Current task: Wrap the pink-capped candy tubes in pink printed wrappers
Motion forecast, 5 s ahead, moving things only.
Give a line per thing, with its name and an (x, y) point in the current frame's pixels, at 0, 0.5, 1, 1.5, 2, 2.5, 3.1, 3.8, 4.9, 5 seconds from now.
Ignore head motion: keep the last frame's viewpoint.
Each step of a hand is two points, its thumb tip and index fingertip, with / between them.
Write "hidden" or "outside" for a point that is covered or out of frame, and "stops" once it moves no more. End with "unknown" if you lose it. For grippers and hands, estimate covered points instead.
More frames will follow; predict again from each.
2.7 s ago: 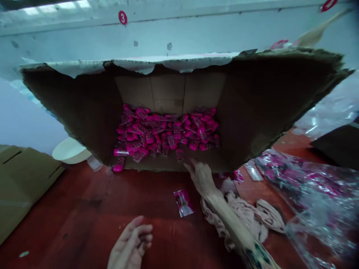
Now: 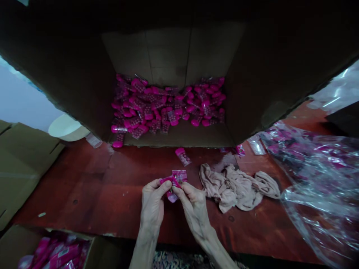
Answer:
pink-capped candy tube: (183, 156) (183, 156) (181, 159) (172, 184) (179, 186) (177, 181) (182, 182) (185, 182) (190, 186) (189, 187)
pink printed wrapper: (170, 186) (162, 182) (145, 177) (152, 174) (154, 172) (162, 175) (169, 173) (159, 173) (173, 176) (174, 178)
left hand: (172, 180)/(169, 177) (164, 179)/(162, 176) (145, 172)/(144, 172) (150, 168)/(151, 170) (151, 167)/(152, 168) (163, 172)/(162, 174) (167, 173)/(168, 174) (154, 171)/(155, 171) (164, 171)/(167, 172) (166, 173)/(168, 173)
right hand: (175, 186)/(173, 196) (173, 178)/(167, 180) (181, 162)/(183, 162) (170, 190)/(173, 188) (178, 190)/(181, 187) (174, 185)/(174, 185) (180, 180)/(179, 180) (182, 182)/(184, 178) (184, 186)/(189, 183) (183, 187)/(187, 184)

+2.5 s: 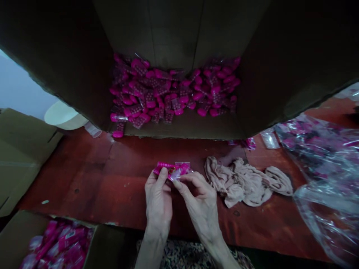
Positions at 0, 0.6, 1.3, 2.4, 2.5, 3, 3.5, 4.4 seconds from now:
pink-capped candy tube: (182, 175) (187, 176) (189, 176) (196, 181) (195, 182) (193, 185) (192, 185) (190, 183)
pink printed wrapper: (167, 170) (174, 170) (162, 169) (174, 171) (175, 172) (173, 173) (174, 172) (173, 167)
left hand: (166, 166)/(166, 167) (170, 166)/(172, 168) (156, 164)/(158, 164) (168, 165)/(171, 165) (170, 166)/(172, 166) (182, 174)/(174, 165) (186, 176)/(183, 173) (184, 174)/(179, 167)
right hand: (179, 180)/(178, 180) (185, 175)/(184, 174) (187, 175)/(188, 171) (189, 181)/(194, 177) (188, 181)/(193, 178) (184, 185)/(187, 182) (185, 186)/(189, 181) (190, 189)/(190, 171)

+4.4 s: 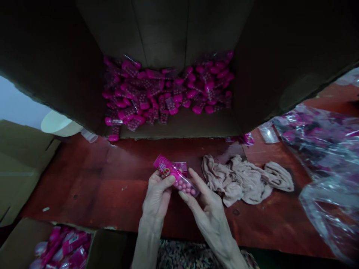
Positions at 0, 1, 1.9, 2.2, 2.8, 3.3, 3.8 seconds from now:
pink-capped candy tube: (183, 185) (181, 181) (176, 181) (174, 180) (174, 177) (170, 178) hidden
left hand: (177, 176)/(172, 168) (176, 172)/(181, 172) (164, 173)/(170, 178) (161, 174)/(169, 180) (171, 178)/(176, 184) (168, 181)/(172, 185) unknown
right hand: (184, 190)/(184, 172) (180, 184)/(186, 167) (175, 187)/(176, 167) (176, 187)/(174, 170) (177, 186)/(177, 170) (170, 188)/(169, 171) (211, 170)/(210, 162)

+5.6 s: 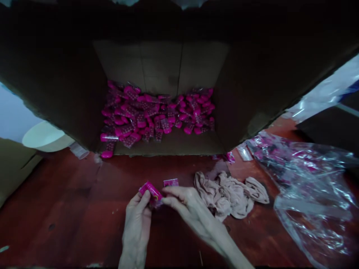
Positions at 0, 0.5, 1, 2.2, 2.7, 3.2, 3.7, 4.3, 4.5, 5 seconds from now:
pink printed wrapper: (151, 194) (138, 195) (142, 195) (138, 202) (134, 200) (149, 205) (156, 201) (154, 196) stops
pink-capped candy tube: hidden hidden hidden hidden (178, 195) (173, 207) (178, 199) (172, 198) (172, 201) (173, 201)
left hand: (150, 189)/(149, 187) (136, 191)/(135, 191) (142, 192)/(139, 190) (138, 191)/(137, 190) (132, 187)/(133, 187) (146, 192)/(150, 189) (152, 192)/(155, 191) (149, 191)/(152, 191) (150, 191)/(152, 191) (166, 196)/(158, 192)

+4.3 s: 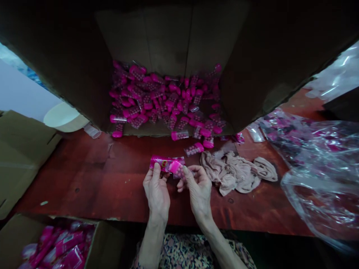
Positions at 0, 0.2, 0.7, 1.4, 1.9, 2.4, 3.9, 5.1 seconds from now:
pink printed wrapper: (162, 164) (163, 166) (164, 166) (169, 163) (170, 162) (170, 161) (159, 165) (164, 163)
pink-capped candy tube: (179, 170) (179, 173) (180, 173) (184, 176) (184, 172) (183, 172) (175, 179) (174, 180)
left hand: (157, 162)/(160, 164) (158, 163)/(160, 163) (173, 167)/(166, 164) (176, 169)/(173, 161) (179, 167)/(183, 166) (178, 168)/(182, 169) (168, 173)/(172, 170) (168, 175)/(172, 180)
right hand: (184, 166)/(188, 170) (182, 169)/(185, 172) (183, 172)/(185, 175) (184, 177)/(186, 178) (185, 174)/(187, 177) (186, 170)/(186, 176) (175, 180)/(174, 180) (176, 182)/(177, 182)

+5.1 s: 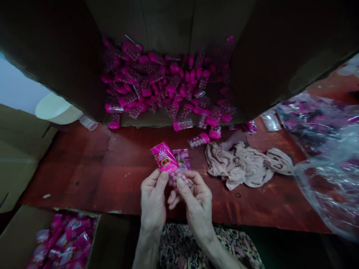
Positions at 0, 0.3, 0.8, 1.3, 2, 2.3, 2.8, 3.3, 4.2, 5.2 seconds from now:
pink printed wrapper: (164, 158) (170, 161) (168, 161) (162, 163) (160, 165) (159, 166) (157, 166) (157, 165) (166, 170) (167, 176)
left hand: (169, 171)/(174, 176) (173, 173)/(177, 177) (176, 174)/(178, 173) (168, 170)/(173, 172) (166, 171)/(172, 168) (158, 169)/(168, 169) (154, 169)/(162, 170) (160, 170)/(166, 165) (173, 171)/(178, 167) (175, 179)/(177, 175)
right hand: (178, 179)/(179, 177) (180, 179)/(182, 177) (181, 178)/(183, 176) (172, 181)/(174, 179) (172, 183)/(173, 179) (171, 183)/(172, 180) (169, 183)/(171, 178) (168, 182)/(170, 177) (171, 185)/(176, 167) (172, 195)/(173, 177)

